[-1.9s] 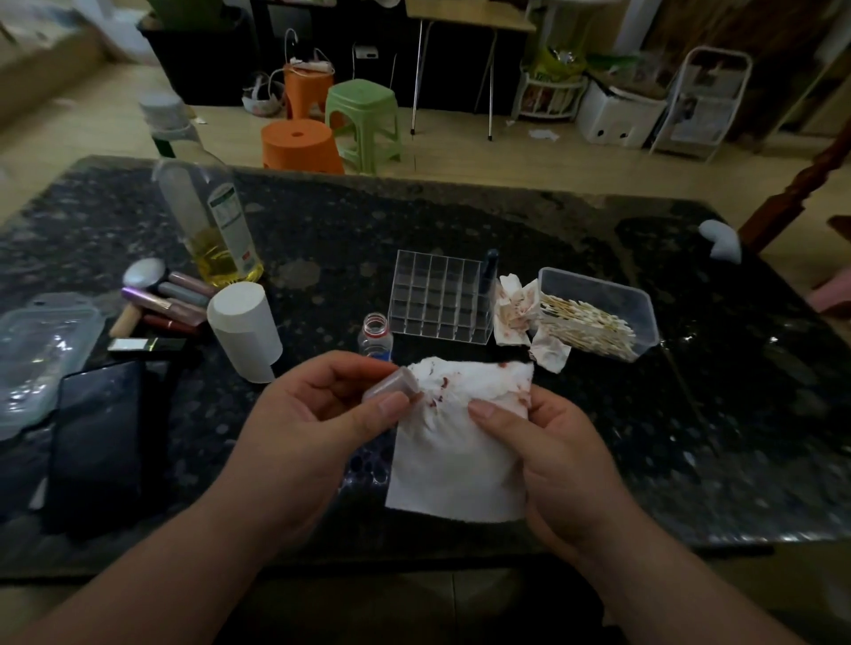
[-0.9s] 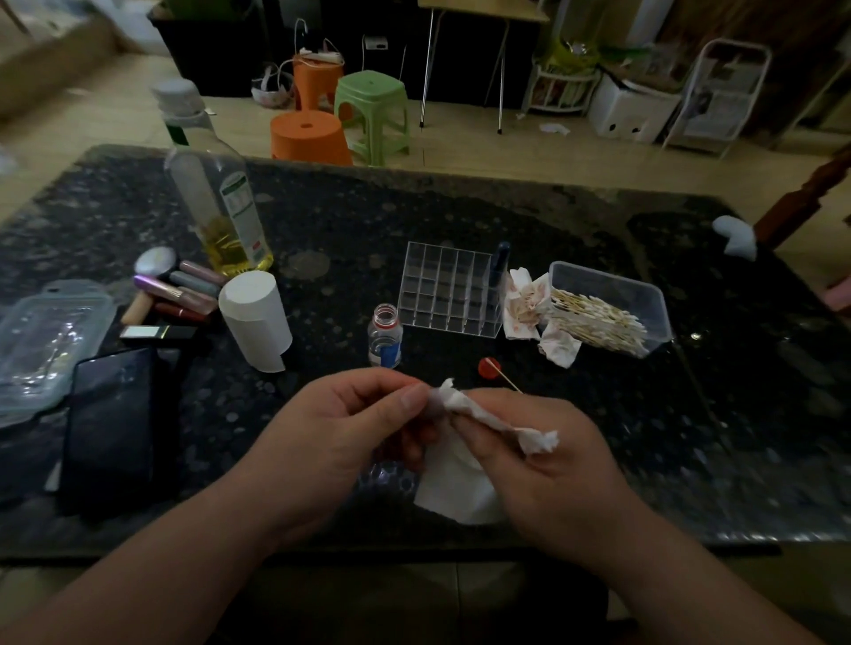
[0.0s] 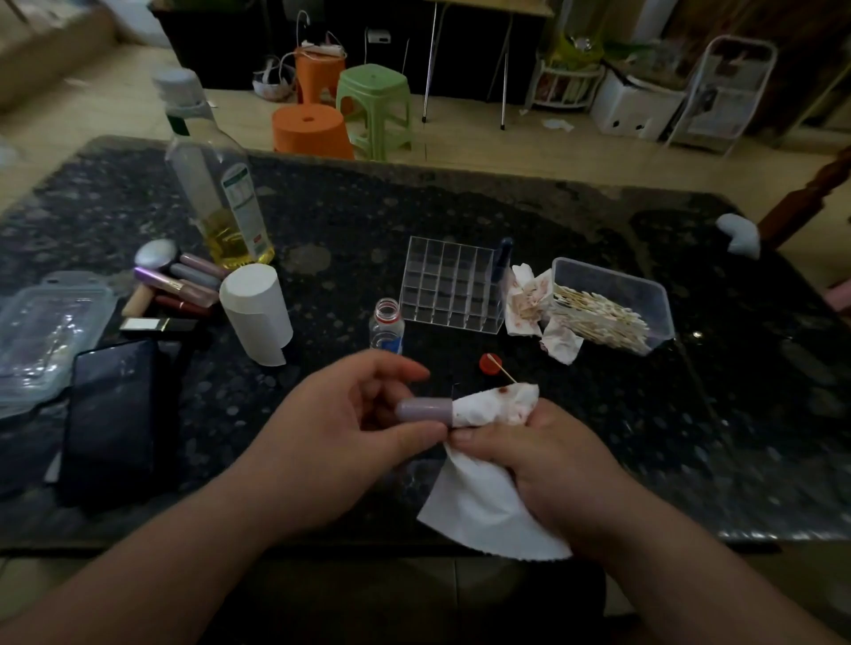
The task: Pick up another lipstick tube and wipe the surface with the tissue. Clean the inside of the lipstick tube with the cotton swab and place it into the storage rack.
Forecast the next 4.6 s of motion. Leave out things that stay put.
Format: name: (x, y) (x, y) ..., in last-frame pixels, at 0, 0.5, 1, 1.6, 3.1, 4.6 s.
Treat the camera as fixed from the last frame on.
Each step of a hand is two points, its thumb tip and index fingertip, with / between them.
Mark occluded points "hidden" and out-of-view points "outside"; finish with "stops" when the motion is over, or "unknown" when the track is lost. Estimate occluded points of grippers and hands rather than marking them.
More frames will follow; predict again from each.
stained white tissue sheet: (484, 479) (475, 494) (462, 466) (483, 498) (499, 427) (485, 474)
translucent mauve lipstick cap: (425, 411) (413, 417) (421, 431) (438, 435) (414, 454) hidden
mauve lipstick tube: (379, 384) (379, 384) (379, 384) (379, 384) (379, 384) (408, 420)
left hand: (443, 428)/(436, 379) (420, 429)/(431, 411) (438, 402)/(437, 436) (459, 410)/(461, 445) (432, 460)/(426, 436) (452, 451)/(441, 446)
right hand: (457, 439)/(423, 417) (439, 456)/(410, 429) (428, 442)/(390, 457) (457, 436)/(412, 439) (490, 406)/(476, 385) (502, 497)/(475, 443)

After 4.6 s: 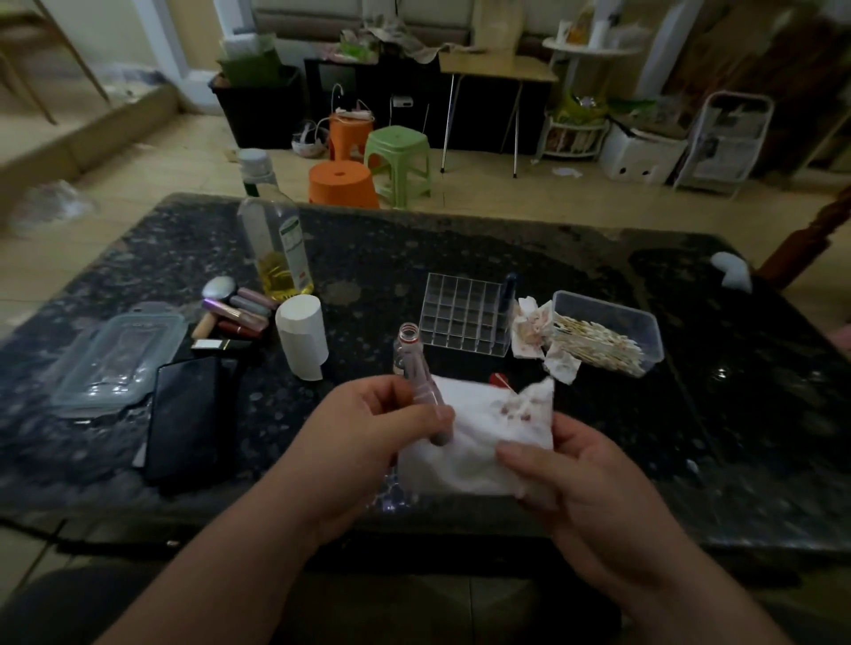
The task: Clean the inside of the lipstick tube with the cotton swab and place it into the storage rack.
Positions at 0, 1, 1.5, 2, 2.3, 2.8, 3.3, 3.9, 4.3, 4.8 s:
stained white tissue sheet: (481, 439) (476, 409) (510, 410) (507, 419) (501, 421) (515, 420) (520, 410) (527, 403) (531, 407) (520, 400)
mauve lipstick tube: (425, 394) (459, 379) (476, 380) (475, 391) (482, 391) (486, 384) (492, 373) (501, 360) stops
left hand: (457, 420)/(449, 418) (467, 405)/(466, 395) (469, 404)/(497, 410) (489, 417)/(485, 412) (490, 409)/(508, 428) (504, 406)/(513, 407) (518, 402)/(510, 410) (501, 391)/(529, 413) (507, 387)/(518, 408) (509, 392)/(519, 406)
right hand: (492, 452)/(475, 420) (475, 381)/(467, 382) (488, 377)/(473, 375) (476, 383)/(466, 387) (484, 377)/(471, 384) (489, 362)/(471, 373) (492, 360)/(470, 373) (492, 350)/(476, 365) (509, 355)/(483, 362) (507, 346)/(483, 358)

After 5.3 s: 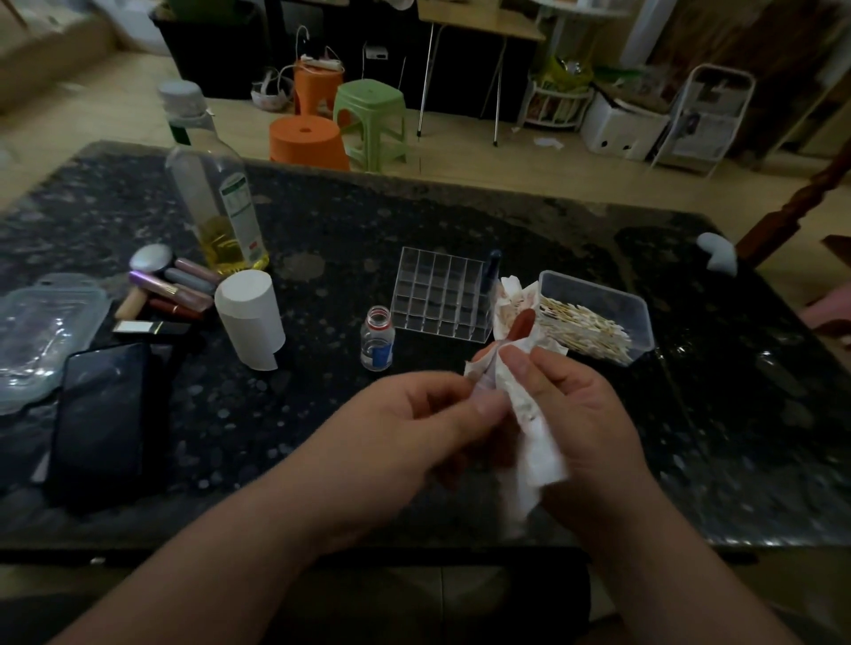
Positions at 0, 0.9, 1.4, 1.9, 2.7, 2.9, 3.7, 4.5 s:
stained white tissue sheet: (528, 428) (520, 449) (502, 436) (492, 433) (517, 439) (516, 436) (484, 433) (480, 431)
mauve lipstick tube: (501, 368) (485, 382) (511, 384) (510, 384) (505, 376) (499, 390) (486, 384) (486, 394)
left hand: (507, 409)/(515, 424) (508, 436)/(485, 416) (493, 439)/(509, 415) (501, 432)/(492, 404) (504, 401)/(506, 410) (484, 371)/(522, 432) (470, 390)/(503, 404) (476, 372)/(500, 434)
right hand: (508, 358)/(473, 361) (485, 381)/(463, 387) (508, 407)/(490, 378) (519, 400)/(504, 375) (536, 370)/(506, 360) (526, 368)/(495, 362) (504, 398)/(490, 372) (499, 408)/(491, 383)

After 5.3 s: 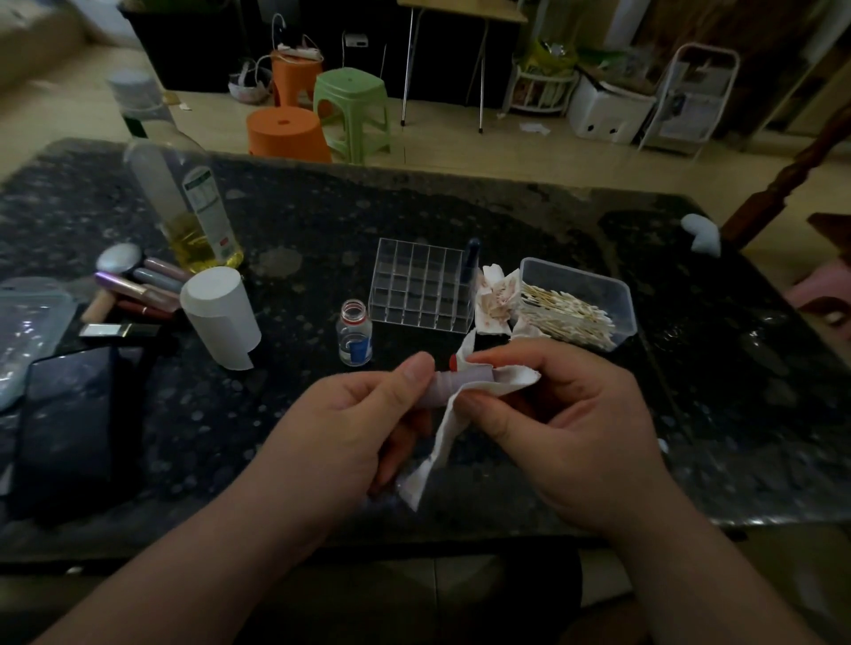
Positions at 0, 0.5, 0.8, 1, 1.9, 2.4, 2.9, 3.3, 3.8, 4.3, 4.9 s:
stained white tissue sheet: (448, 423) (442, 400) (482, 406) (511, 410) (408, 510) (440, 418) (456, 427) (451, 433) (461, 374) (478, 250) (469, 279)
translucent mauve lipstick cap: hidden hidden hidden hidden (378, 449) (386, 354) (406, 368) (397, 378) (448, 313) (459, 213) (447, 241)
mauve lipstick tube: (443, 386) (428, 371) (402, 333) (420, 344) (300, 389) (303, 377) (351, 378) (358, 386) (419, 331) (452, 234) (441, 264)
left hand: (429, 358)/(451, 432) (417, 365)/(437, 409) (383, 352)/(414, 349) (396, 347)/(445, 374) (299, 398)/(307, 394) (302, 389)/(299, 387) (369, 394)/(365, 372) (381, 405)/(391, 369) (434, 340)/(445, 319) (369, 283)/(372, 279) (368, 287)/(373, 289)
right hand: (466, 400)/(462, 356) (468, 351)/(448, 316) unknown

